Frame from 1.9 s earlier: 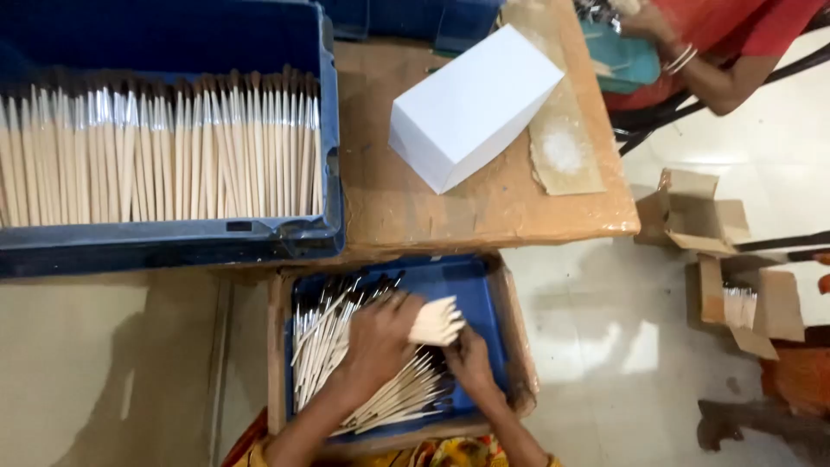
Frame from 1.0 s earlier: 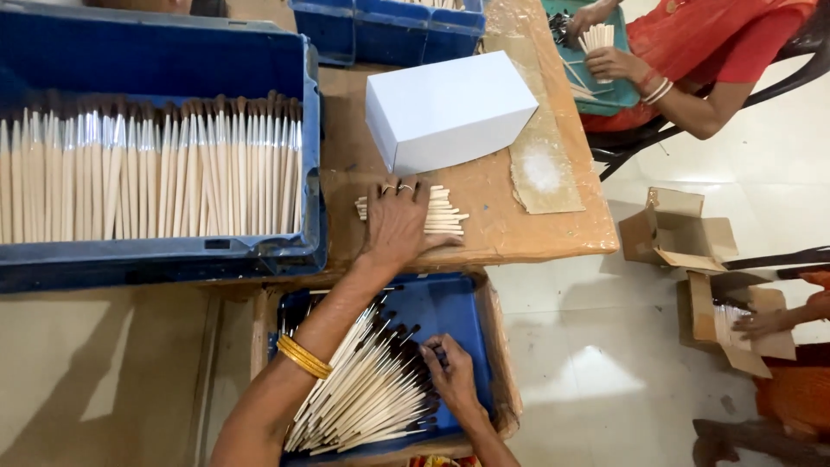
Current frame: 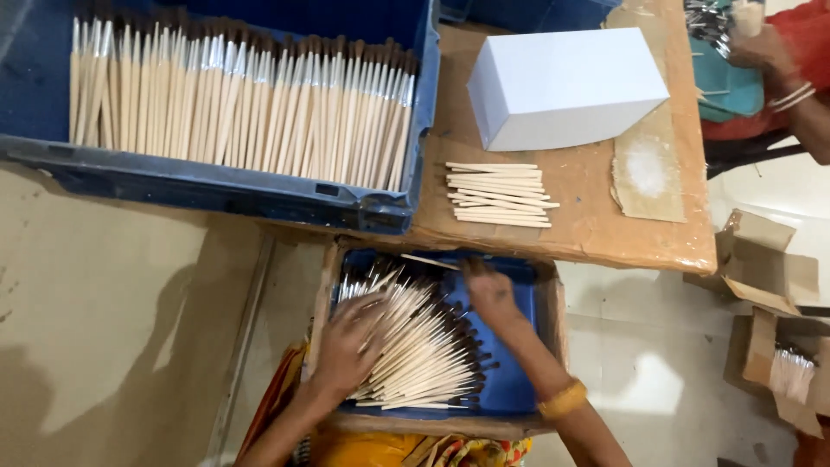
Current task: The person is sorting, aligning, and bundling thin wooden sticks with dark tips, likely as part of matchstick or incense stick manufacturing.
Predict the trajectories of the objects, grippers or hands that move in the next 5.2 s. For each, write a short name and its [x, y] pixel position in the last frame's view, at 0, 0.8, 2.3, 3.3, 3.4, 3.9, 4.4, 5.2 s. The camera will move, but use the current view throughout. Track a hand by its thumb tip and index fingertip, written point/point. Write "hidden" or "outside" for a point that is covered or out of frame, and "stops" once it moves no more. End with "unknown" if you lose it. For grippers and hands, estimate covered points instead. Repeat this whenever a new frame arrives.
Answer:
large bunch of dark-tipped brushes: [409, 337] [410, 321] [516, 305] [509, 311] [536, 336] outside [220, 47] [225, 77]
left hand: [385, 325]/[386, 303] [417, 303]/[357, 258] [502, 333]/[489, 271] [486, 335]/[492, 293] [499, 348]/[517, 303] [302, 71]/outside [205, 126]/[194, 79] [168, 57]/[138, 62]
right hand: [476, 287]/[463, 262] [456, 338]/[443, 342] [484, 329]/[503, 288] [475, 323]/[486, 295] [490, 312]/[502, 284] [287, 41]/outside [186, 107]/[204, 78] [237, 132]/[211, 53]

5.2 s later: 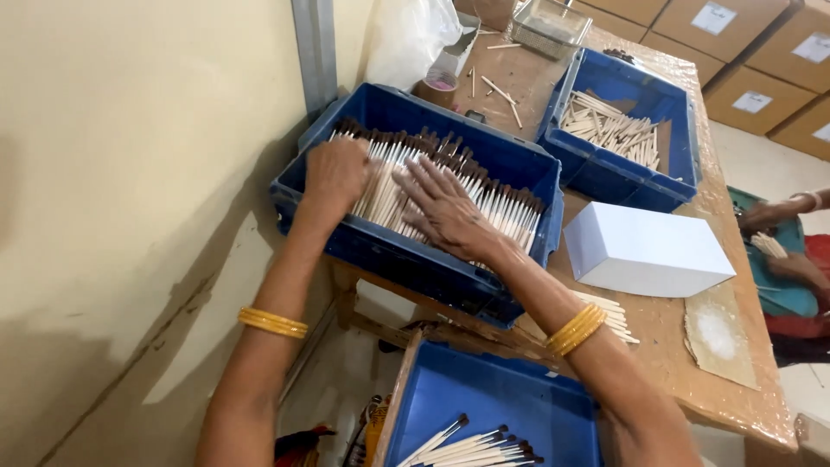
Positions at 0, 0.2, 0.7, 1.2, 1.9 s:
large bunch of dark-tipped brushes: [396, 179] [402, 194] [387, 194] stops
small bunch of dark-tipped brushes: [473, 449] [473, 449] [473, 451] [463, 457] [531, 437]
left hand: [382, 162]/[360, 161] [399, 196]/[373, 189] [464, 401]/[465, 373] outside/[477, 424] [541, 453]/[542, 413]
right hand: [408, 214]/[411, 165] [407, 240]/[400, 193] [503, 463]/[505, 442] outside/[496, 465] outside/[550, 423]

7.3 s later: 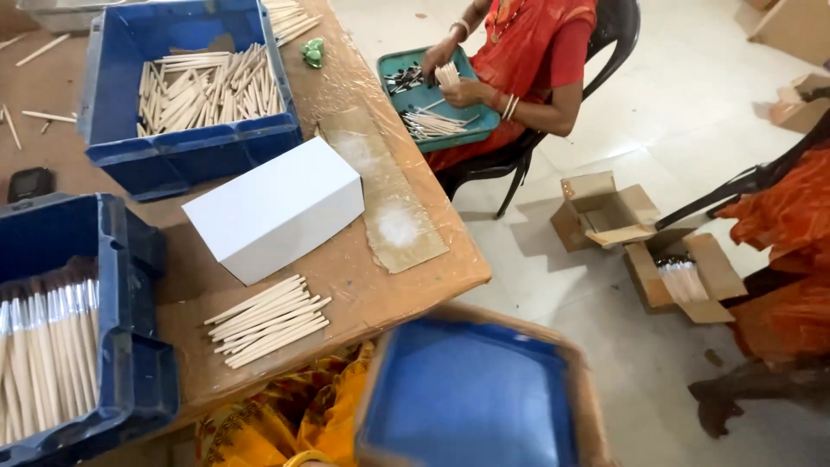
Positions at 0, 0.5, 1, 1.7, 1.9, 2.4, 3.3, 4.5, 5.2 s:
blue tray with brown taped rim: hidden [550, 395] [502, 262] [474, 225] [469, 219] [471, 220] [482, 247] [500, 435] outside
pile of metal brush heads: hidden hidden hidden hidden hidden hidden [464, 201] [480, 374] [456, 437]

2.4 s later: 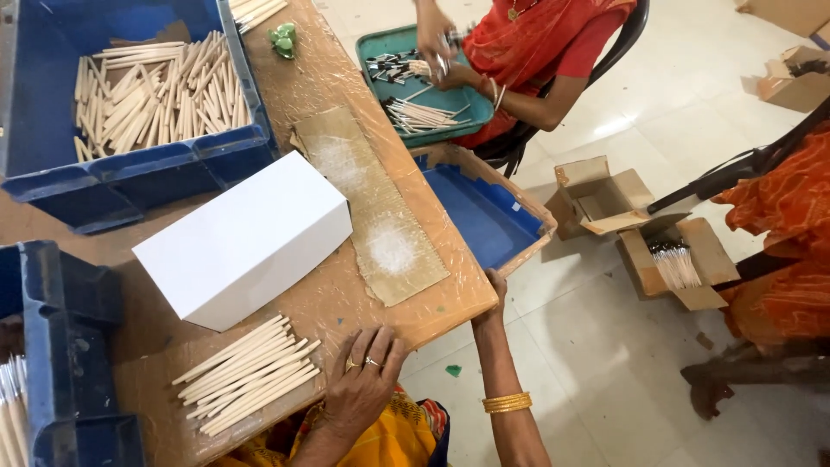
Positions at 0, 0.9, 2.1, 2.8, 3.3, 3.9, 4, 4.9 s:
bundle of plain wooden handles: [248, 375] [248, 375] [248, 375] [248, 375] [254, 378] [304, 361] outside outside
blue tray with brown taped rim: [467, 214] [482, 244] [516, 454] outside outside outside outside outside
pile of metal brush heads: hidden [459, 195] [491, 393] outside [389, 448] [408, 438] [402, 443] outside
left hand: [398, 358]/[394, 338] [391, 357]/[393, 340] [430, 404]/[424, 375] outside [254, 411]/[202, 364] [287, 390]/[269, 359] outside/[246, 461] outside
right hand: [485, 271]/[489, 285] [506, 313]/[504, 311] outside outside/[523, 441] outside/[459, 428] outside/[485, 439] outside/[483, 434] [349, 449]/[353, 438]

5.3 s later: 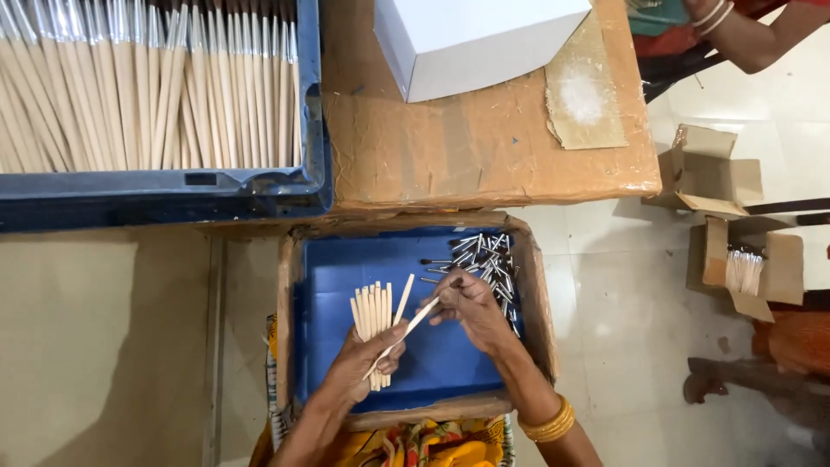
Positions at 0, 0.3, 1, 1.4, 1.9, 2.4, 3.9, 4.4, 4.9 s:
bundle of plain wooden handles: [375, 332] [403, 360] [371, 334] [406, 349] [340, 352] [378, 342] [385, 353] [370, 341] [402, 357]
single dark-tipped brush: [405, 333] [414, 318] [353, 293] stops
single dark-tipped brush: [403, 300] [425, 333] [415, 311] [432, 306] [409, 315] stops
single dark-tipped brush: hidden hidden hidden hidden hidden [422, 323] hidden [421, 385] [421, 385]
single dark-tipped brush: hidden hidden hidden hidden hidden hidden [417, 329] [400, 335] [411, 322]
left hand: [401, 326]/[401, 327] [395, 353]/[398, 337] [398, 326]/[407, 315] [404, 354]/[416, 316] [360, 349]/[364, 339] [406, 335]/[414, 329] [384, 358]/[388, 333] [396, 334]/[403, 320] [401, 360]/[409, 336]
right hand: [445, 287]/[441, 291] [426, 305]/[427, 309] [445, 277]/[441, 276] [443, 291]/[443, 293] [432, 296]/[428, 281] [447, 293]/[444, 297] [427, 313]/[424, 316] [446, 286]/[445, 284] [438, 310]/[434, 313]

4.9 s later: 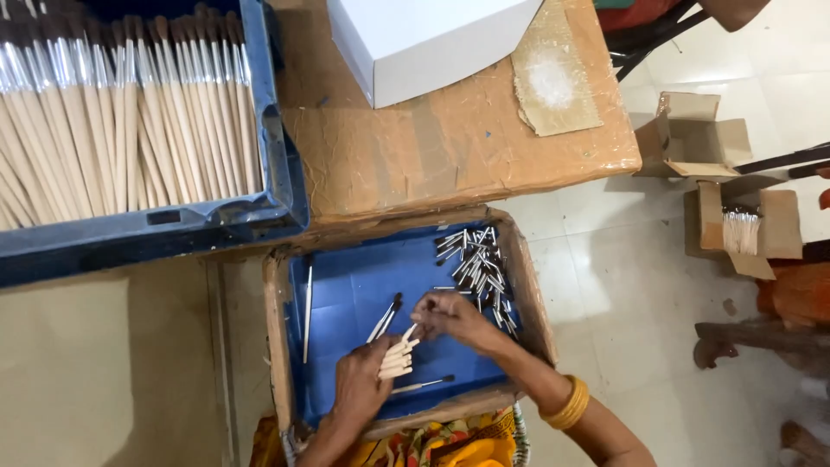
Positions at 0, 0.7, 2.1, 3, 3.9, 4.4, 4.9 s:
bundle of plain wooden handles: [392, 361] [362, 350] [395, 362] [372, 354] [376, 352] [385, 356] [365, 361]
left hand: [390, 363]/[395, 340] [387, 341]/[389, 324] [391, 363]/[406, 337] [400, 343]/[406, 335] [396, 339]/[405, 329] [383, 357]/[390, 333] [388, 348]/[395, 335]
right hand: [420, 310]/[417, 313] [448, 250]/[453, 241] [428, 309]/[429, 313] [421, 312]/[420, 314] [435, 295]/[434, 290] [414, 309]/[414, 310] [427, 295]/[427, 292]

